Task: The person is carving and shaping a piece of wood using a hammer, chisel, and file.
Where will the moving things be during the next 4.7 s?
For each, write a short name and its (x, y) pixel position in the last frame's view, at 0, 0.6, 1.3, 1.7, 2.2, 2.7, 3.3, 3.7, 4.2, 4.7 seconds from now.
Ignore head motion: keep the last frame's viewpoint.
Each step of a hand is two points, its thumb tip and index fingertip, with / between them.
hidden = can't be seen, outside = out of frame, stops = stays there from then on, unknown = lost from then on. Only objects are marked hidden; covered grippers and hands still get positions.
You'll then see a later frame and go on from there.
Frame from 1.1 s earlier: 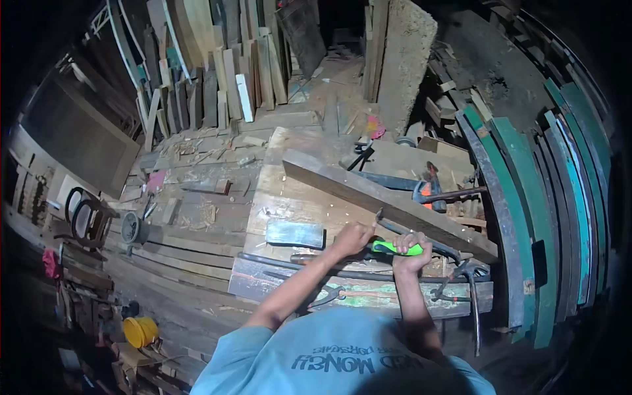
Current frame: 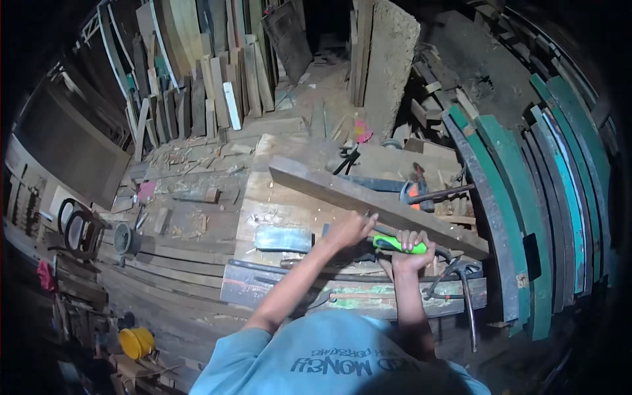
green-handled wide chisel: (379, 240) (349, 250) (308, 237) (378, 259) (307, 238) (387, 241) (306, 238) (371, 240) (387, 234) (321, 233)
gray rectangular sharpening stone: (283, 238) (283, 238) (283, 238) (283, 238) (283, 238) (283, 238) (283, 238) (283, 238) (313, 240) (291, 242)
left hand: (373, 218)/(361, 229) (344, 230)/(335, 240) (307, 216)/(295, 228) (377, 242)/(365, 251) (302, 220)/(295, 232) (383, 220)/(372, 230) (301, 219)/(294, 230) (352, 215)/(349, 220) (298, 249)/(302, 222) (289, 214)/(288, 211)
right hand: (427, 236)/(417, 244) (394, 240)/(385, 247) (353, 225)/(345, 232) (424, 251)/(414, 259) (351, 224)/(343, 232) (434, 234)/(424, 241) (350, 227)/(342, 234) (417, 235)/(409, 243) (433, 231)/(425, 238) (366, 218)/(358, 226)

